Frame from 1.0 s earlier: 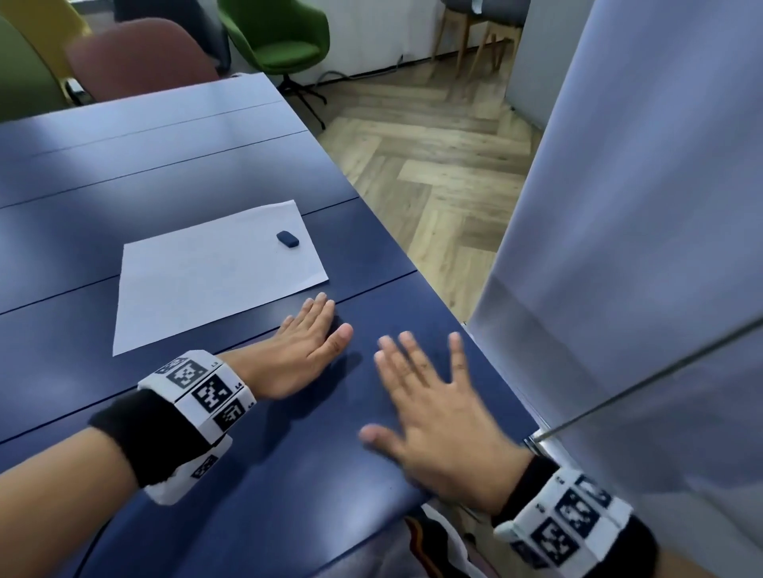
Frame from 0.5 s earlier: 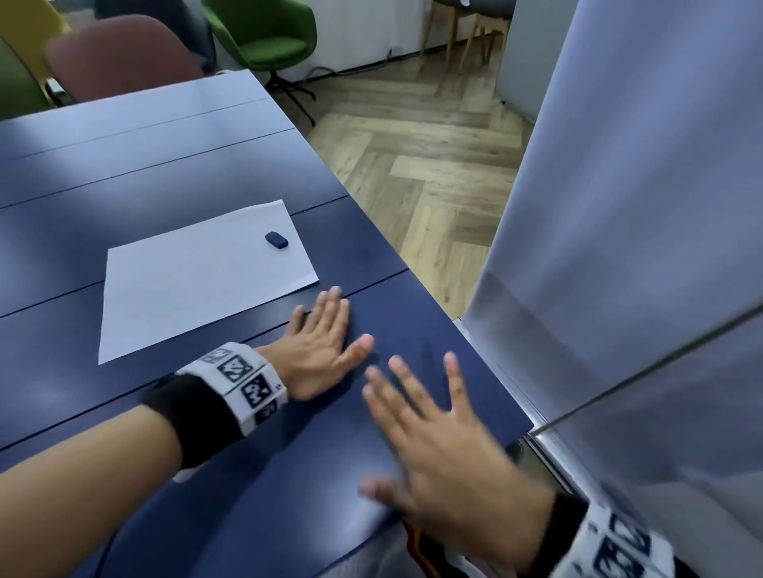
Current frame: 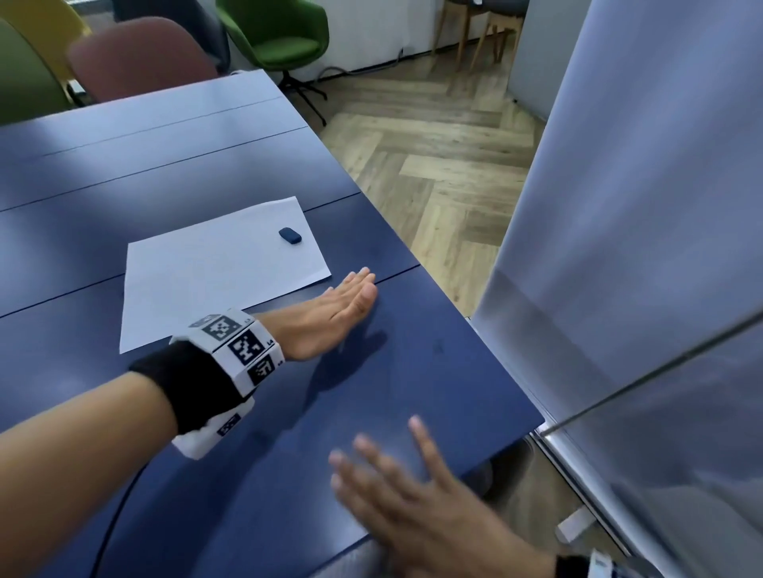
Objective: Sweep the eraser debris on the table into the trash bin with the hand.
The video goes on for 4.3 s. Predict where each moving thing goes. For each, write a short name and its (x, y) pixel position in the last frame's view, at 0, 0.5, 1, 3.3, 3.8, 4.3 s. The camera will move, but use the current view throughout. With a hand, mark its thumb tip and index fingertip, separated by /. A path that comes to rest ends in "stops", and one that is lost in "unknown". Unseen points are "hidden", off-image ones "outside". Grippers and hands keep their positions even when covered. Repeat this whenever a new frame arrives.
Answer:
brown trash bin: (505, 472) (505, 472) (505, 472) hidden (521, 356) (554, 364)
left hand: (375, 295)/(376, 277) (442, 305)/(437, 312) (374, 272)/(368, 269) (412, 431)/(390, 310) (458, 381)/(375, 329) (559, 300)/(485, 268)
right hand: (372, 509)/(364, 467) (340, 524)/(362, 446) (316, 466)/(329, 376) (504, 447)/(510, 443) (544, 370)/(561, 360) (563, 372)/(583, 360)

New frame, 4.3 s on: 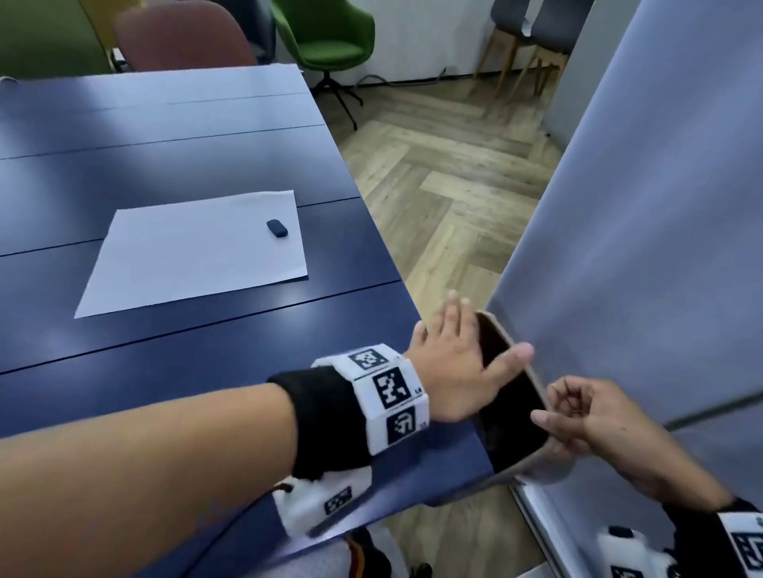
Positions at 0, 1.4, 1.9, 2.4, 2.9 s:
brown trash bin: (513, 411) (486, 426) (468, 356) (473, 454) (444, 482)
left hand: (527, 343)/(461, 296) (369, 385)/(305, 334) (577, 378)/(523, 354) (375, 407)/(363, 317) (391, 415)/(380, 310)
right hand: (526, 421)/(549, 412) (542, 466)/(556, 448) (517, 449)/(531, 443) (522, 482)/(517, 467) (480, 514)/(476, 509)

